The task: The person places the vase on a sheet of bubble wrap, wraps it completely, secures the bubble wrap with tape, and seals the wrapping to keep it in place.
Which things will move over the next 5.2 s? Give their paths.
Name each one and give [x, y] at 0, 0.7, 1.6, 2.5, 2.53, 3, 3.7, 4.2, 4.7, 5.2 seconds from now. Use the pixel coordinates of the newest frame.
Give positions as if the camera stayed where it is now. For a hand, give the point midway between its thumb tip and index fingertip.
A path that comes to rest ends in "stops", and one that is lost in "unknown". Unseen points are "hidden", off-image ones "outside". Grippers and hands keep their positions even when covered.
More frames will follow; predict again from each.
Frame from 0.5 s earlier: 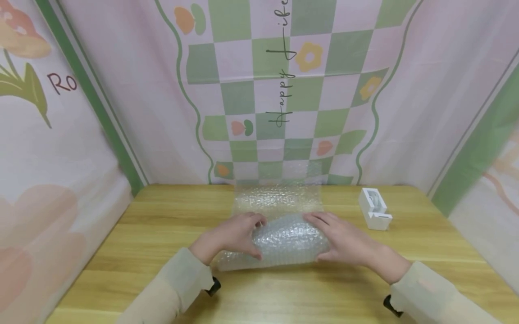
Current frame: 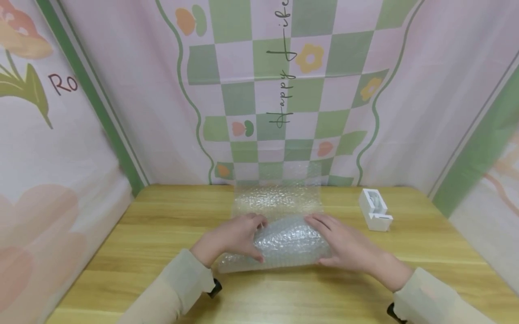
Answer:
right hand: [321, 239] [321, 239] [321, 238] [320, 236] [319, 235] [318, 233] [329, 229] [320, 239] stops

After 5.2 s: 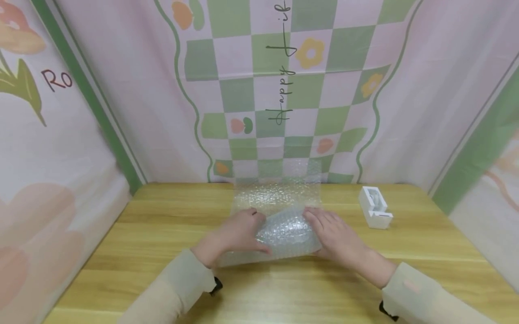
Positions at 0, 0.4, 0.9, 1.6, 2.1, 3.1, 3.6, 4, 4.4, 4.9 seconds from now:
left hand: [279, 237] [277, 225] [272, 222] [266, 224] [269, 226] [288, 235] [285, 236] stops

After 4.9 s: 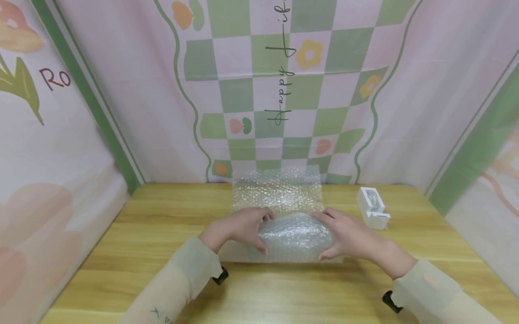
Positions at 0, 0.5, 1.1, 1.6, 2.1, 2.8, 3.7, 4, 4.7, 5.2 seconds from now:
right hand: [325, 236] [325, 236] [323, 229] [327, 225] [321, 238] [321, 236] [320, 237] [321, 237] [320, 233] [319, 232]

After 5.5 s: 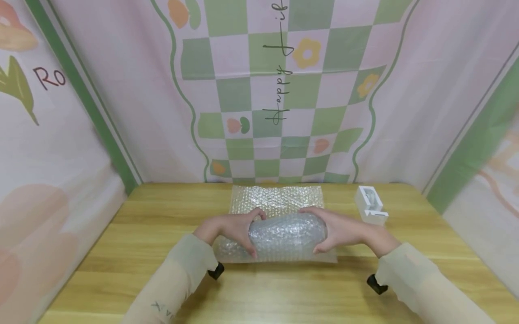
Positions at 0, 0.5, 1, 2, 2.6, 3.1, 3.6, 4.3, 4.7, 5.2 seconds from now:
left hand: [274, 238] [274, 236] [272, 235] [272, 236] [274, 240] [271, 238] [270, 236] [271, 227] [270, 227] [271, 238]

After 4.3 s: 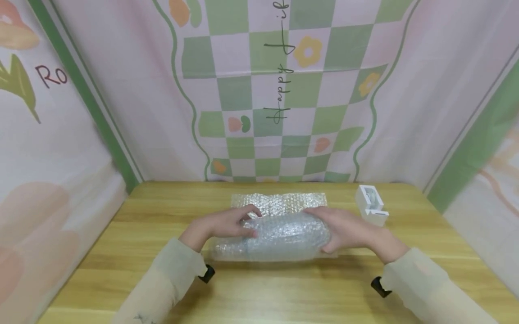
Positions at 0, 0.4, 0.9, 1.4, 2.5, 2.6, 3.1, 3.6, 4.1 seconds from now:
left hand: [271, 225] [271, 226] [272, 237] [269, 235] [269, 233] [269, 233] stops
right hand: [323, 230] [322, 224] [320, 222] [319, 219] [322, 222] stops

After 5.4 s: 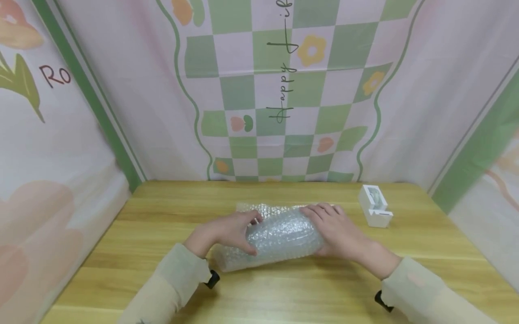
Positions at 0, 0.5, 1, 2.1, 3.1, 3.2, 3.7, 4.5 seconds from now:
vase in clear bubble wrap: [281, 236] [279, 236] [277, 238] [287, 230] [289, 231] stops
left hand: [272, 239] [264, 223] [260, 226] [257, 211] [278, 218] [285, 227] [286, 233] [284, 228]
right hand: [317, 232] [320, 233] [319, 233] [334, 235] [330, 233] [330, 233] [328, 230] [327, 229]

